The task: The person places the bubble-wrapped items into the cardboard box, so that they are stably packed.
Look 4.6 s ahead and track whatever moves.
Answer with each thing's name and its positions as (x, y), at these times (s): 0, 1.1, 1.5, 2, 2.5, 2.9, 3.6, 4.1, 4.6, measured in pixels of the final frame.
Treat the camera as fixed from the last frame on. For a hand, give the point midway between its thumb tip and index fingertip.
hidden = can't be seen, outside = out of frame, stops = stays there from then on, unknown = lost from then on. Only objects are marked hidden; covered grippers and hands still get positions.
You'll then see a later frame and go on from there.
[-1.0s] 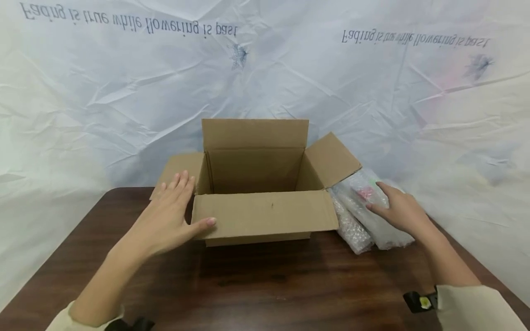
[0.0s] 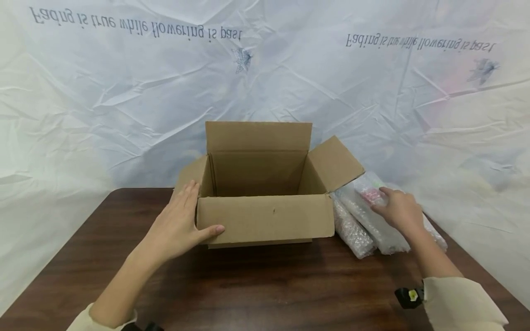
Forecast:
bubble-wrapped item with pink label: (377, 199) (388, 153) (374, 139) (326, 144) (277, 164) (266, 175) (265, 177) (264, 180) hidden
right hand: (380, 199) (401, 162) (386, 151) (339, 153) (297, 171) (283, 176) (279, 177) (276, 174) (310, 161)

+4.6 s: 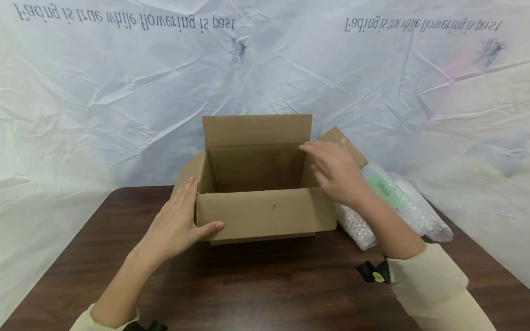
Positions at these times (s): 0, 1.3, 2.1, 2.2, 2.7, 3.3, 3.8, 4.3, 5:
bubble-wrapped green item: (390, 195) (386, 194) (386, 190) (387, 188) (393, 172) (398, 149) (395, 124) (345, 126) (275, 162)
right hand: (311, 155) (397, 187) (399, 186) (399, 184) (406, 168) (414, 149) (414, 133) (366, 138) (294, 163)

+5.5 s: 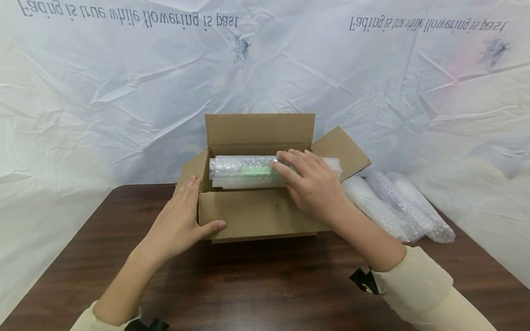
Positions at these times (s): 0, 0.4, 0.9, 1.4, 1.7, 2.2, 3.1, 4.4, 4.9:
bubble-wrapped green item: (273, 171) (269, 173) (261, 185) hidden hidden hidden hidden hidden hidden
bubble-wrapped white item: (375, 207) (375, 207) (375, 207) (375, 207) (375, 207) (375, 207) (372, 204) (396, 151) (390, 135)
right hand: (280, 171) (278, 173) (276, 173) (336, 150) (386, 149) (380, 180) (376, 197) (409, 157) (406, 146)

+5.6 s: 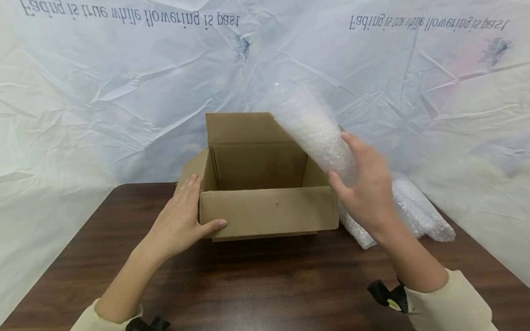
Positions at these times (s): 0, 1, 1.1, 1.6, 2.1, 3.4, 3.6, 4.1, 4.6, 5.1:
bubble-wrapped white item: (317, 136) (269, 176) (269, 175) (265, 172) (273, 183) stops
bubble-wrapped orange-brown item: (356, 226) (356, 226) (356, 226) (356, 226) (356, 226) (356, 226) (356, 226) (357, 219) (354, 214) (358, 205)
right hand: (338, 153) (283, 178) (284, 177) (283, 169) (283, 166) (378, 165) (367, 176) (350, 203) (349, 208) (358, 199)

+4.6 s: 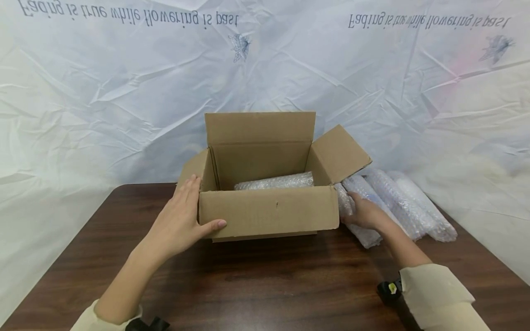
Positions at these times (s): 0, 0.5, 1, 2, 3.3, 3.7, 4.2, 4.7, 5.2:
bubble-wrapped orange-brown item: (354, 213) (358, 205) (369, 193) (404, 169) (274, 144) (259, 158) (260, 165) (265, 178) (270, 177)
right hand: (349, 207) (357, 198) (372, 185) (410, 166) (290, 153) (271, 159) (267, 166) (270, 173) (316, 134)

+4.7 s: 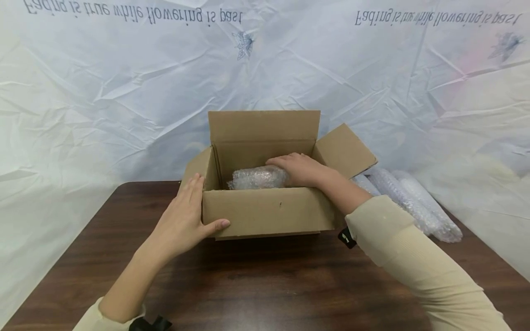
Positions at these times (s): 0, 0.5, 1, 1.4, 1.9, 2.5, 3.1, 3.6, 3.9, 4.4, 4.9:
bubble-wrapped item with blue label: (379, 207) (379, 207) (379, 207) (379, 207) (377, 206) (377, 205) (386, 195) (399, 178) (404, 165) (401, 141) (336, 127)
right hand: (275, 173) (323, 133) (404, 150) (392, 185) (380, 205) (379, 206) (387, 192) (404, 176) (412, 167) (407, 146) (351, 144)

